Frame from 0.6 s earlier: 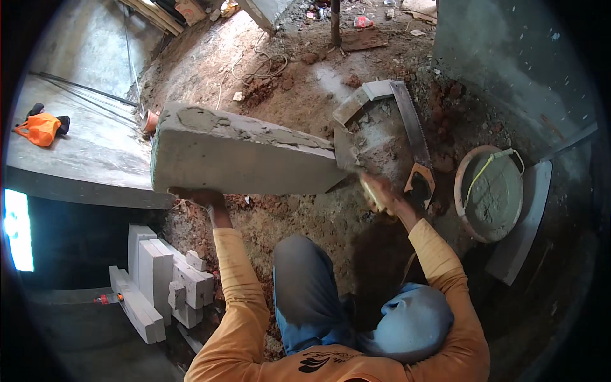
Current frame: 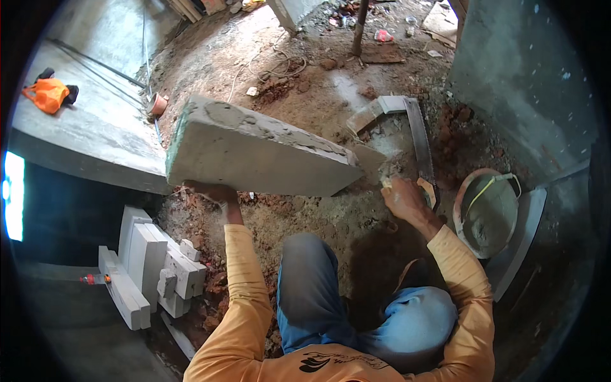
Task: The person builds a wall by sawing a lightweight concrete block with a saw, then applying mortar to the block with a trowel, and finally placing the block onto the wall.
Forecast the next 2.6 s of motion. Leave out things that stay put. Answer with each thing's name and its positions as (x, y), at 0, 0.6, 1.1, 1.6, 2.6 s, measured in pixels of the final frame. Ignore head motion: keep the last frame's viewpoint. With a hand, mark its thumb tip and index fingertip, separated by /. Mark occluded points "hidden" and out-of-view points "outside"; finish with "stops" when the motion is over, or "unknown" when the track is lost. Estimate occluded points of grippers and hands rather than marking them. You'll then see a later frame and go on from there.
large grey mortared concrete block: (260, 151) (255, 131) (273, 132) (271, 134) (266, 108)
trowel with wooden handle: (376, 169) (296, 133) (372, 174) (390, 192) (503, 258)
left hand: (218, 164)/(183, 183) (206, 170)/(212, 152) (199, 155)/(193, 147) (199, 163)/(193, 155) (291, 193)/(260, 181)
right hand: (386, 189)/(392, 189) (315, 175)/(323, 141) (369, 198)/(371, 181) (388, 222)/(395, 208) (296, 164)/(307, 133)

